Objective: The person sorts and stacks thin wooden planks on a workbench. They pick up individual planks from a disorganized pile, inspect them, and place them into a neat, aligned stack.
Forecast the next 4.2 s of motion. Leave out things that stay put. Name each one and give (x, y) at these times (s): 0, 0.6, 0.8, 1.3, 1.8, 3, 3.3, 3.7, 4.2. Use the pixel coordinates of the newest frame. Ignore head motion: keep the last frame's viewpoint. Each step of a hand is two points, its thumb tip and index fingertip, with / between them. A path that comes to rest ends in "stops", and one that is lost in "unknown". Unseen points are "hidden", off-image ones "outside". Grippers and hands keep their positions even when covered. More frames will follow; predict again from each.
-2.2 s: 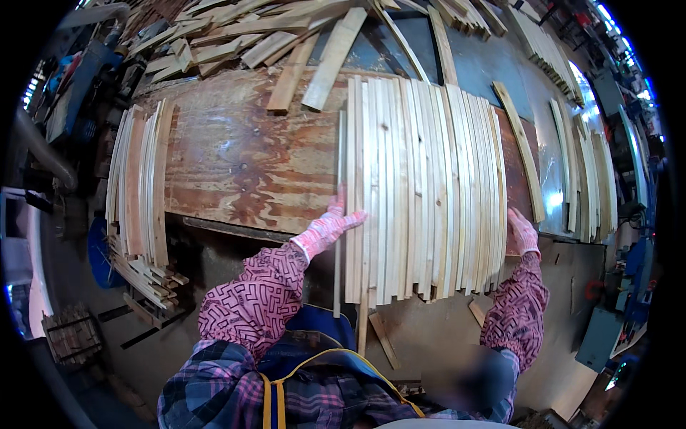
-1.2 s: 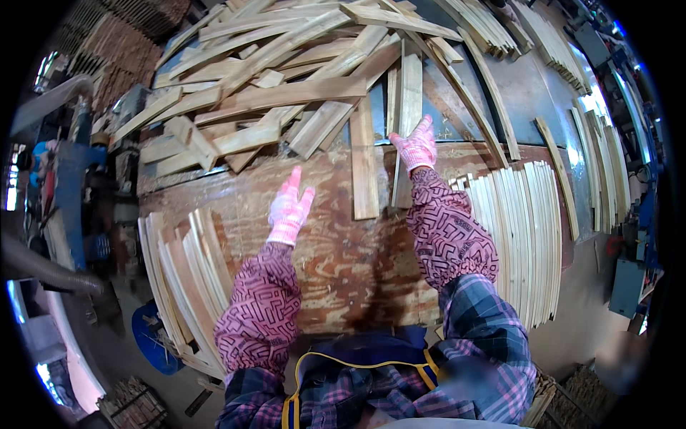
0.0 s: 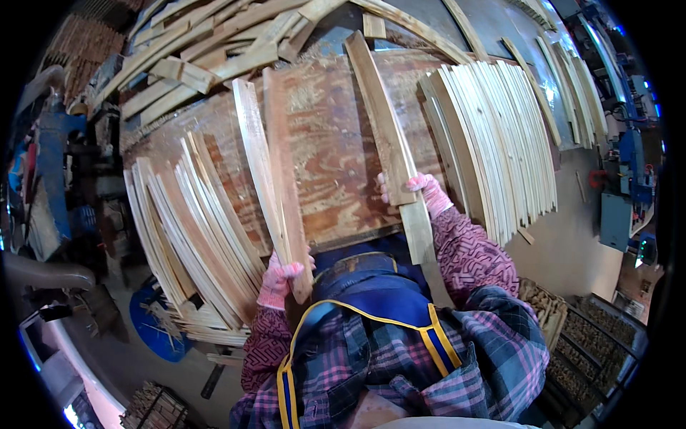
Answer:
pale plank: (260, 172) (278, 185) (264, 189) (258, 184) hidden hidden hidden hidden hidden
pale wide plank: (402, 177) (330, 185) (280, 183) (280, 179) hidden hidden hidden hidden hidden
long pale plank: hidden outside outside outside (322, 50) (253, 185) (258, 186) (254, 178) (249, 167)
long bark-streaked plank: hidden (398, 15) (398, 15) (398, 15) (377, 10) (393, 99) (389, 100) (259, 132) hidden
left hand: (299, 266)/(297, 239) (326, 238)/(316, 215) (320, 248)/(294, 228) (272, 194)/(231, 187) (331, 79)/(329, 69) (291, 230)/(246, 205) (294, 239)/(260, 210) (285, 164)/(267, 147) (259, 276)/(227, 266)
right hand: (407, 183)/(382, 174) (333, 201)/(335, 193) (286, 200)/(289, 187) outside (416, 41)/(415, 15) (405, 126)/(385, 115) (391, 148)/(411, 110) (288, 156)/(281, 133) (282, 78)/(305, 37)

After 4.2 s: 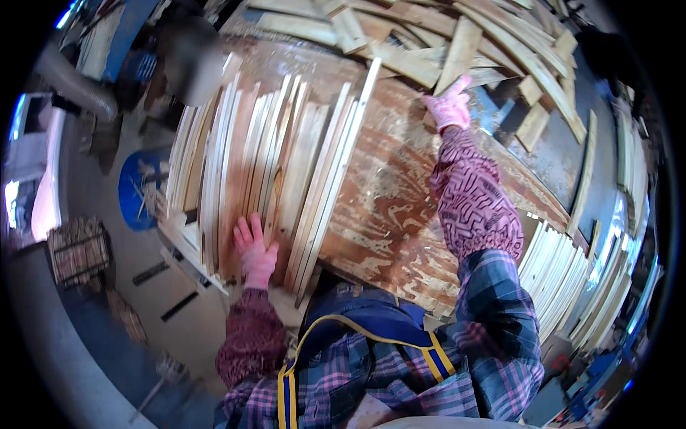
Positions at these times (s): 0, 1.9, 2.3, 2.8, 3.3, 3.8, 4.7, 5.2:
whitish plank: hidden (408, 51) (408, 108) (346, 185) hidden hidden hidden hidden
yellowish plank: hidden (531, 175) (531, 175) (531, 173) (530, 163) (471, 201) hidden hidden
brownish plank: hidden hidden hidden (428, 72) (428, 72) (428, 72) (413, 85) (365, 190)
left hand: (275, 245)/(254, 217) (339, 224)/(296, 184) (337, 225)/(296, 184) (346, 226)/(315, 181) (343, 217)/(307, 174) (354, 220)/(316, 172) (444, 198)/(386, 111) (275, 219)/(258, 183)
right hand: (423, 98)/(470, 80) (355, 193)/(369, 160) (390, 167)/(421, 135) (527, 141)/(544, 179) (435, 198)/(472, 195) (459, 204)/(493, 198) outside (436, 68)/(442, 80)

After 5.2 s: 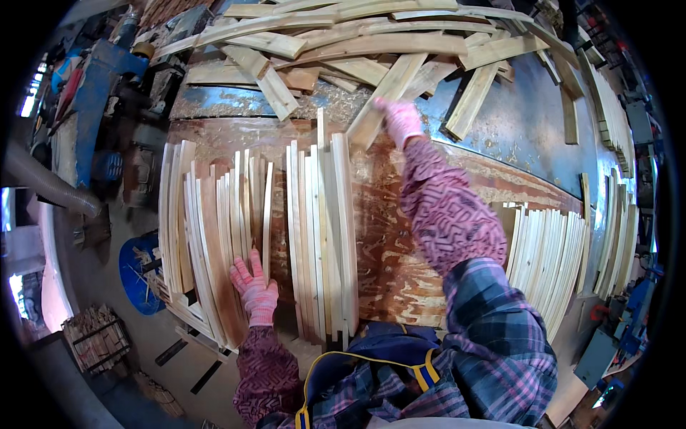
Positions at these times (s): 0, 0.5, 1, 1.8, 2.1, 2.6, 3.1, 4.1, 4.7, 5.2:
tan plank: (386, 99) (413, 233) (357, 244) hidden hidden hidden hidden hidden hidden hidden
long pale plank: hidden hidden hidden (383, 78) (383, 200) (381, 205) (381, 205) (381, 205) hidden hidden
long pale plank: hidden hidden hidden hidden (270, 39) (272, 38) (364, 45) (371, 204) hidden hidden
wide knotty plank: hidden hidden hidden hidden hidden hidden hidden (369, 68) (370, 224) (360, 215)
long tan plank: hidden hidden hidden hidden hidden hidden hidden hidden (411, 57) (394, 186)
left hand: (272, 281)/(248, 254) (312, 264)/(277, 248) (296, 260)/(275, 251) (311, 250)/(300, 251) (331, 253)/(295, 238) (335, 259)/(293, 245) (332, 251)/(294, 236) (323, 255)/(286, 242) (321, 254)/(285, 242) (389, 246)/(354, 217)
right hand: (371, 104)/(382, 112) (400, 290)/(405, 276) (376, 196)/(383, 181) (450, 155)/(442, 112) (380, 261)/(387, 246) (320, 44)/(324, 22) (441, 107)/(442, 75) (445, 79)/(431, 58) (473, 96)/(468, 53) (398, 175)/(418, 158)

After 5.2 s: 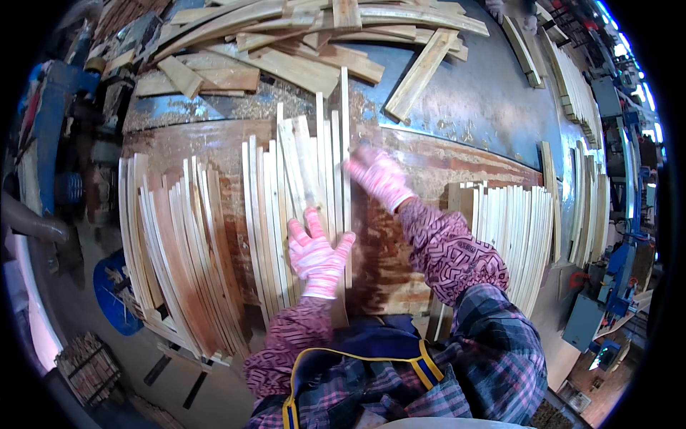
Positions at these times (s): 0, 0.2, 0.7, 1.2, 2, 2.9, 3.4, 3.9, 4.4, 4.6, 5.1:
short yellowish plank: (421, 73) (436, 71) (427, 184) (353, 268) hidden hidden hidden hidden hidden hidden hidden
bundle of pale planks: hidden hidden (292, 226) (318, 252) (366, 163) (354, 218) (341, 224) stops
left hand: (344, 238)/(305, 212) (338, 236)/(305, 204) (254, 250)/(250, 231) (264, 208)/(239, 203) (179, 111)/(209, 37) (297, 231)/(296, 213) (308, 298)/(312, 300) (323, 296)/(342, 299) (362, 305)/(350, 285) (367, 305)/(351, 280) (350, 304)/(341, 281)
right hand: (347, 166)/(368, 147) (399, 98)/(441, 87) (405, 253)/(420, 215) (343, 192)/(371, 190) (592, 87)/(578, 44) (411, 251)/(406, 228) (393, 276)/(402, 255) (322, 253)/(336, 233) (351, 259)/(359, 244) (358, 260)/(363, 238) (364, 260)/(356, 254)

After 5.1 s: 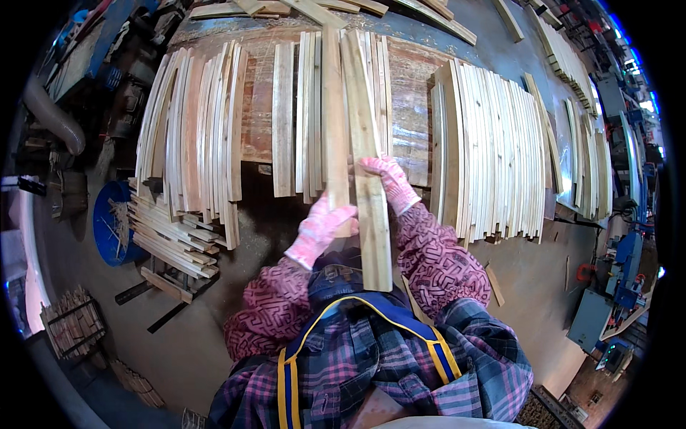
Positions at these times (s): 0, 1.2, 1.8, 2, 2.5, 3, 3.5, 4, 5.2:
bundle of pale planks: (338, 113) (347, 142) (368, 146) (438, 143) (507, 155) (522, 165) (545, 142) stops
pale narrow plank: hidden hidden hidden hidden (364, 28) (364, 28) (301, 25) (316, 9) (136, 103)
left hand: (347, 209)/(338, 188) (303, 116)/(283, 99) (318, 163)/(322, 149) (393, 157)/(393, 138) (500, 165)/(477, 137) (509, 181)/(499, 148) (304, 89)/(287, 70) (318, 76)/(307, 73) (163, 87)/(160, 87)
right hand: (363, 161)/(356, 160) (393, 123)/(407, 113) (399, 184)/(412, 158) (474, 194)/(478, 171) (539, 173)/(536, 169) (552, 191)/(556, 193) (445, 114)/(453, 97) (398, 29)/(408, 2) (187, 51)/(175, 39)

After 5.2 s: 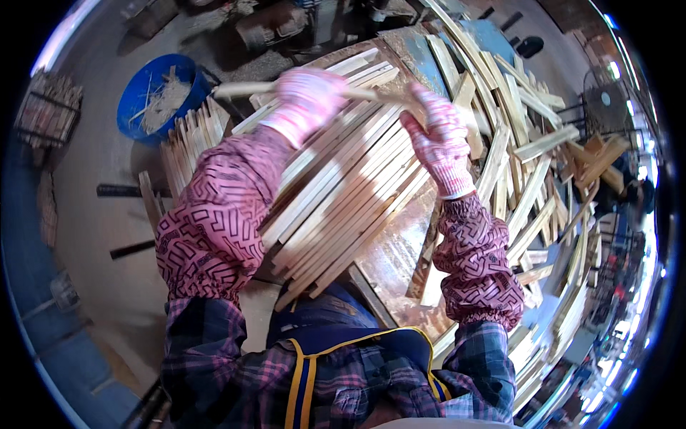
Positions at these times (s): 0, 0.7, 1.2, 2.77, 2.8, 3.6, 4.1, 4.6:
pale narrow plank: (322, 93) (332, 75) hidden hidden hidden hidden hidden hidden
long wide tan plank: hidden (482, 184) (499, 228) hidden hidden hidden hidden hidden
pinkish plank: hidden hidden hidden (465, 211) (458, 211) (450, 220) stops
tan wide plank: hidden hidden hidden (504, 199) (503, 199) (516, 183) (474, 204) (442, 185)
left hand: (345, 100)/(339, 91) (295, 87)/(288, 68) (435, 237)/(438, 204) (453, 245)/(457, 225) (446, 247)/(450, 225) (466, 227)/(467, 197) (462, 232)/(455, 224) (480, 170)/(477, 156)
right hand: (414, 124)/(422, 99) (432, 258)/(464, 246) (491, 258)/(477, 246) (488, 240)/(503, 231) (489, 238)/(505, 228) (498, 201)/(511, 198) (506, 181)/(526, 171) (491, 189)/(516, 176)

